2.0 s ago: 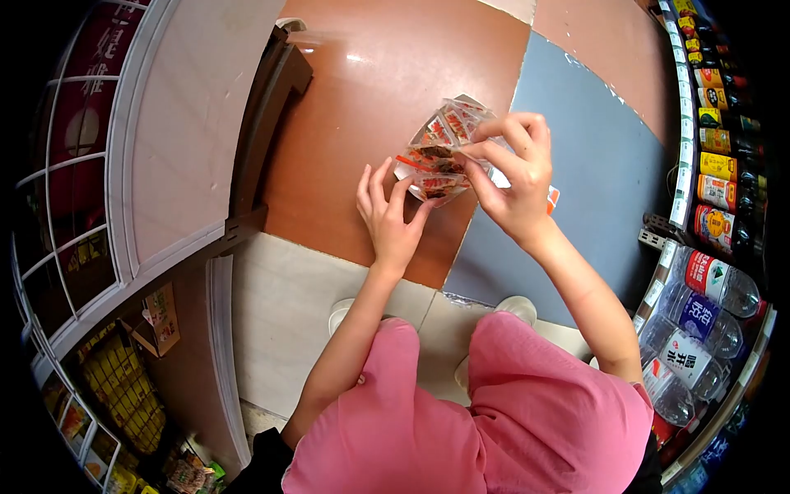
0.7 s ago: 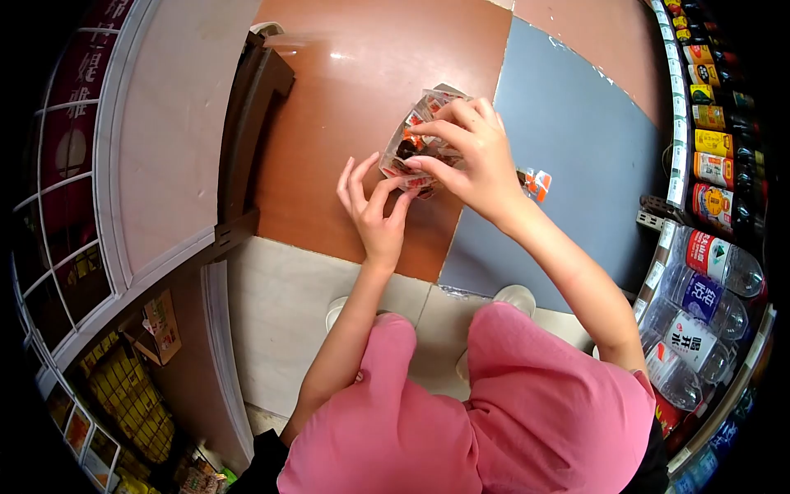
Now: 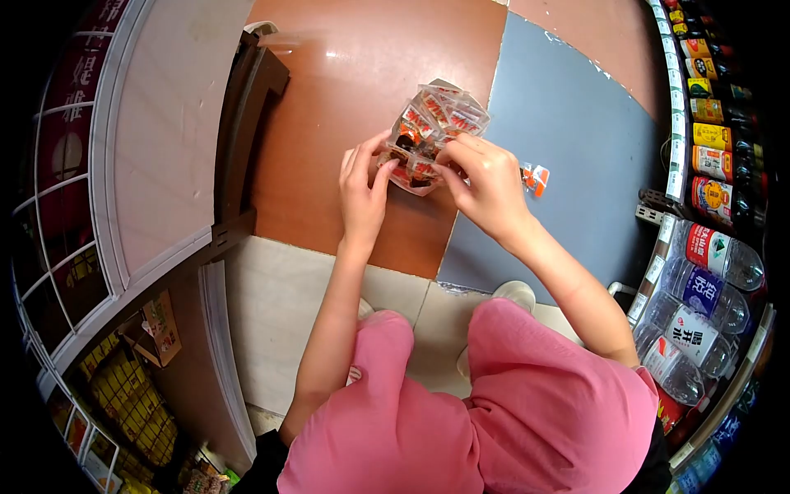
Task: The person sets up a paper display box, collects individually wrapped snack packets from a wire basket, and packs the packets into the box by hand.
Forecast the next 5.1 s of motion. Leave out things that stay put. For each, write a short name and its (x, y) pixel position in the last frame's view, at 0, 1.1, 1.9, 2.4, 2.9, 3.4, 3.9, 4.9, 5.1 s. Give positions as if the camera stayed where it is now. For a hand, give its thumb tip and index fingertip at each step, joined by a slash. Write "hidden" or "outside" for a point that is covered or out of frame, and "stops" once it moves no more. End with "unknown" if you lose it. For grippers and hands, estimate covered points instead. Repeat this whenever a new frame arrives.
clear and orange snack packet: hidden hidden hidden hidden hidden (422, 161) (470, 163) (436, 140) (435, 142)
left hand: (389, 159)/(388, 140) (416, 184)/(403, 167) (395, 171)/(395, 155) (388, 162)/(383, 151) (378, 135)/(379, 136) (374, 131)/(370, 101) (377, 148)/(372, 113) (416, 163)/(373, 108) (411, 160)/(384, 105)
right hand: (444, 167)/(451, 165) (460, 171)/(458, 165) (423, 147)/(432, 146) (423, 167)/(435, 156) (445, 164)/(447, 153) (446, 162)/(442, 156) (513, 157)/(503, 152) (471, 136)/(468, 127) (463, 133)/(464, 124)

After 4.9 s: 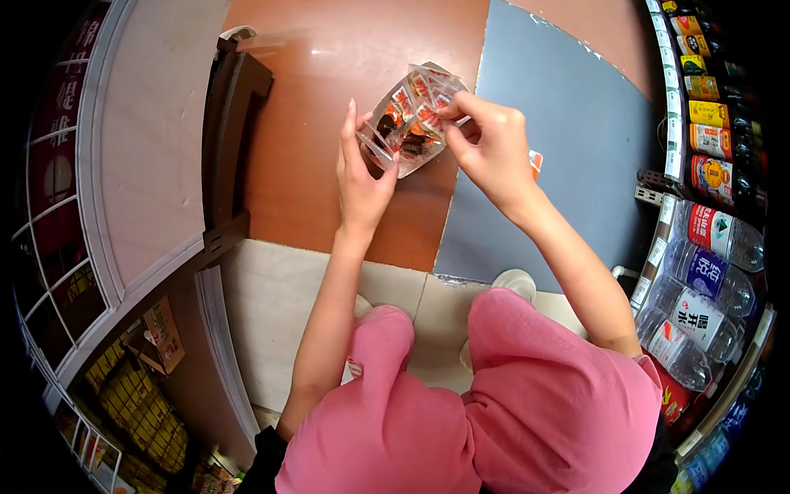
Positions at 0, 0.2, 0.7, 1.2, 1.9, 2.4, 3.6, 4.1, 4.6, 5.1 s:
clear and orange snack packet: (535, 163) (535, 163) (535, 163) (535, 163) (535, 163) (502, 155) (445, 235) (421, 147) (417, 149) (412, 144)
left hand: (401, 155)/(353, 103) (397, 152)/(363, 99) (399, 151)/(364, 104) (398, 152)/(374, 105) (406, 145)/(361, 93) (402, 171)/(334, 131) (439, 209)/(434, 201) (377, 158)/(350, 109) (370, 129)/(369, 90) (378, 139)/(364, 99)
right hand: (454, 124)/(449, 115) (446, 121)/(446, 112) (441, 129)/(448, 112) (434, 140)/(444, 128) (445, 116)/(450, 107) (509, 173)/(513, 140) (457, 201)/(459, 193) (460, 152)/(463, 153) (451, 143)/(449, 140) (425, 137)/(435, 128)

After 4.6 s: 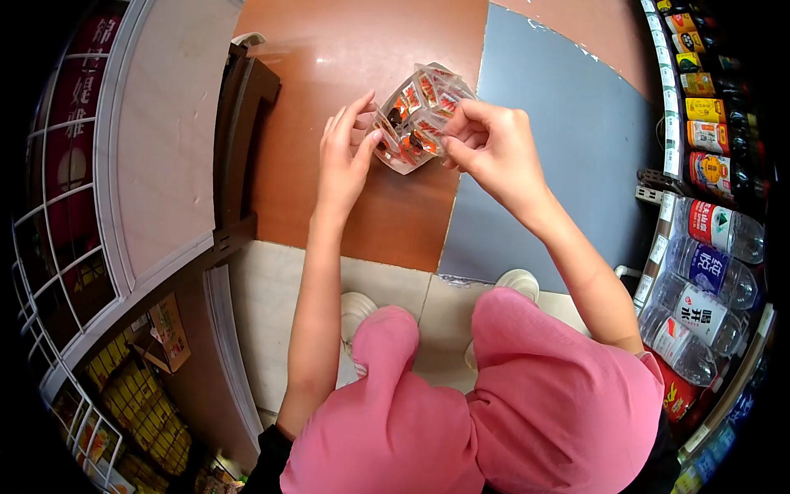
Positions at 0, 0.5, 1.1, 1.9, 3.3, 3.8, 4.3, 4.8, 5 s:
paper display box of snack packets: (421, 119) (420, 119) (419, 117) (421, 117) (426, 115) (427, 114) (427, 114) (431, 111) (434, 109)
clear and orange snack packet: (420, 142) (415, 139) (404, 144) (415, 137) (428, 133) (432, 131) (423, 131) hidden hidden
left hand: (376, 131)/(374, 94) (383, 141)/(369, 103) (387, 155)/(365, 105) (390, 152)/(368, 96) (404, 148)/(351, 109) (406, 147)/(367, 101) (446, 158)/(388, 77) (446, 148)/(422, 80) (449, 148)/(426, 81)
right hand: (452, 142)/(451, 139) (428, 138)/(437, 129) (411, 150)/(418, 141) (413, 144)/(416, 127) (438, 147)/(449, 134) (443, 131)/(445, 129) (433, 132)/(445, 132) (444, 112)/(454, 108) (458, 83)/(458, 77)

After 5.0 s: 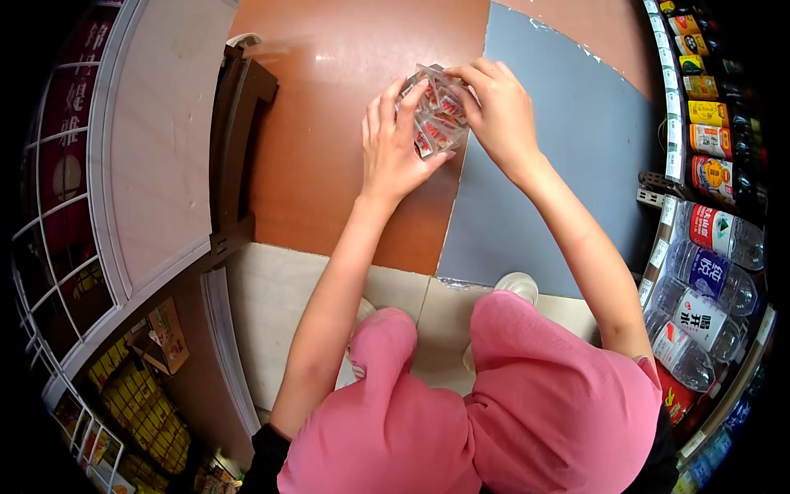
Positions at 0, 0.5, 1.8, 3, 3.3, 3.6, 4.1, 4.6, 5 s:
left hand: (448, 152)/(425, 83) (443, 144)/(422, 81) (439, 145)/(427, 82) (444, 166)/(372, 90) (418, 174)/(361, 92) (412, 166)/(377, 93) (399, 161)/(371, 121) (397, 158)/(370, 116) (403, 172)/(378, 121)
right hand: (457, 85)/(458, 79) (463, 84)/(467, 88) (453, 76)/(461, 76) (424, 165)/(433, 156) (420, 158)/(426, 152) (416, 158)/(424, 146) (427, 182)/(442, 178) (417, 153)/(421, 147) (487, 154)/(493, 158)

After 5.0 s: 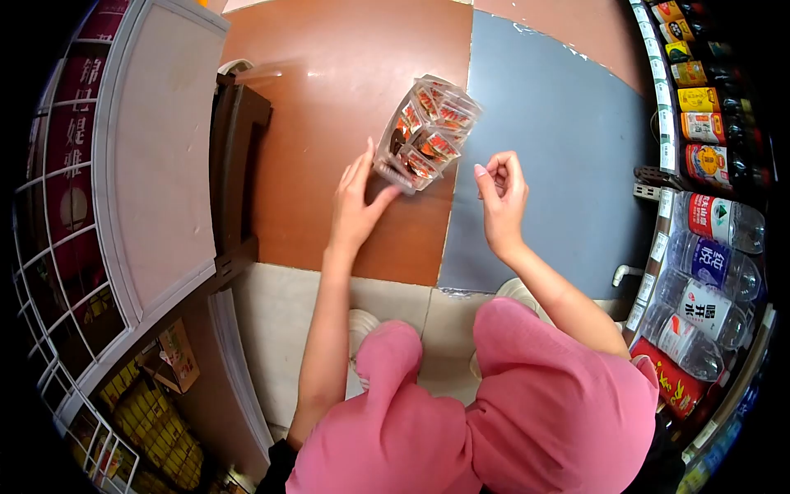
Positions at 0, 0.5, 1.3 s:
paper display box of snack packets: (426, 133) (438, 137) (515, 73)
left hand: (396, 188)/(369, 140) (404, 147)/(398, 130) (440, 93)/(443, 74)
right hand: (476, 165)/(483, 168) (463, 158)/(467, 140) (572, 123)/(555, 104)

